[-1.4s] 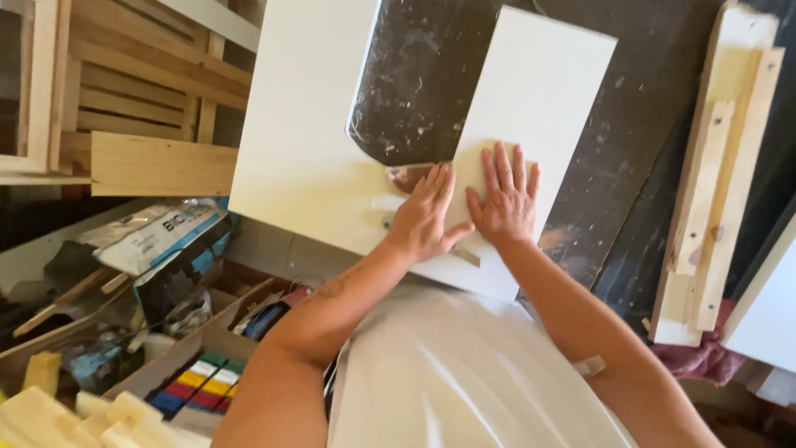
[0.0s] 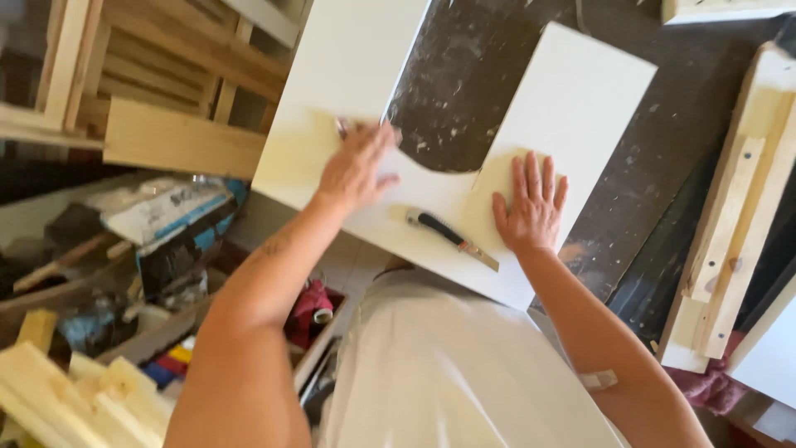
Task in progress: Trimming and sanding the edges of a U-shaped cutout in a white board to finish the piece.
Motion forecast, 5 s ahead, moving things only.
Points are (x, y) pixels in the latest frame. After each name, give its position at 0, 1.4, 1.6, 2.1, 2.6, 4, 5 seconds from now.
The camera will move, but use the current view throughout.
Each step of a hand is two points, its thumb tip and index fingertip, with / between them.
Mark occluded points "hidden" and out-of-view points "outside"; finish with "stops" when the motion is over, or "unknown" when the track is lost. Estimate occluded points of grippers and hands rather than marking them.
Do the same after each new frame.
worn brown sandpaper piece: (356, 128) (441, 157) (411, 163) (410, 163) (363, 135) (424, 171) (440, 158)
left hand: (407, 191)/(397, 139) (496, 226)/(478, 168) (466, 237)/(453, 177) (453, 231)/(440, 171) (426, 205)/(409, 149) (462, 247)/(455, 187) (481, 242)/(474, 180)

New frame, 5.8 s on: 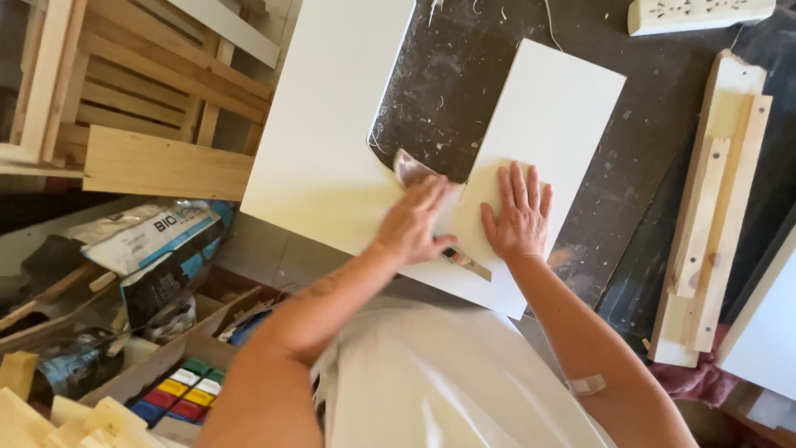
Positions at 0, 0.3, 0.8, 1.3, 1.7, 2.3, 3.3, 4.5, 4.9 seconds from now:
worn brown sandpaper piece: (413, 172) (397, 172) (371, 160) (347, 114) (356, 76) (361, 78) (359, 49) (362, 78) (353, 164)
left hand: (456, 240)/(444, 182) (439, 238)/(422, 178) (416, 223)/(400, 164) (399, 177)/(382, 124) (413, 136)/(390, 82) (420, 138)/(397, 78) (423, 106)/(399, 41) (410, 144)/(397, 91) (370, 186)/(373, 155)

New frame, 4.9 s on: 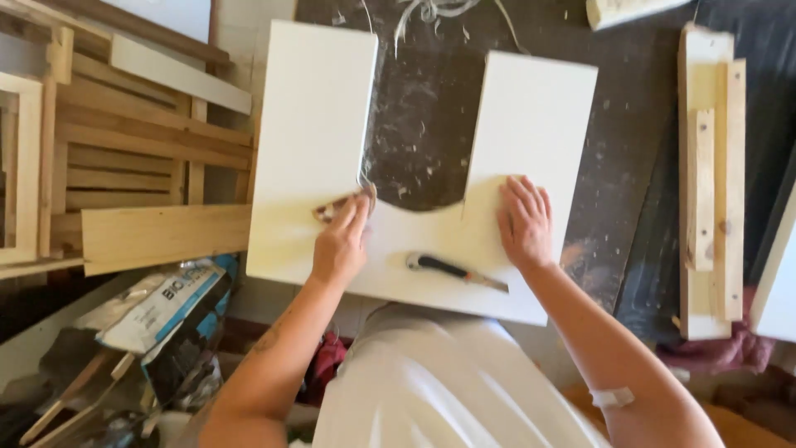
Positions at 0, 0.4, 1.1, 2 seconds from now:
worn brown sandpaper piece: (346, 205) (350, 201) (598, 246) hidden
black and grey utility knife: (455, 271) (466, 264) (649, 245) (612, 218)
left hand: (367, 226)/(364, 196) (363, 222)/(347, 194) (585, 258)/(566, 218) (367, 158)/(366, 118)
right hand: (492, 212)/(496, 188) (472, 275)/(477, 260) (632, 254)/(656, 242) (477, 156)/(486, 113)

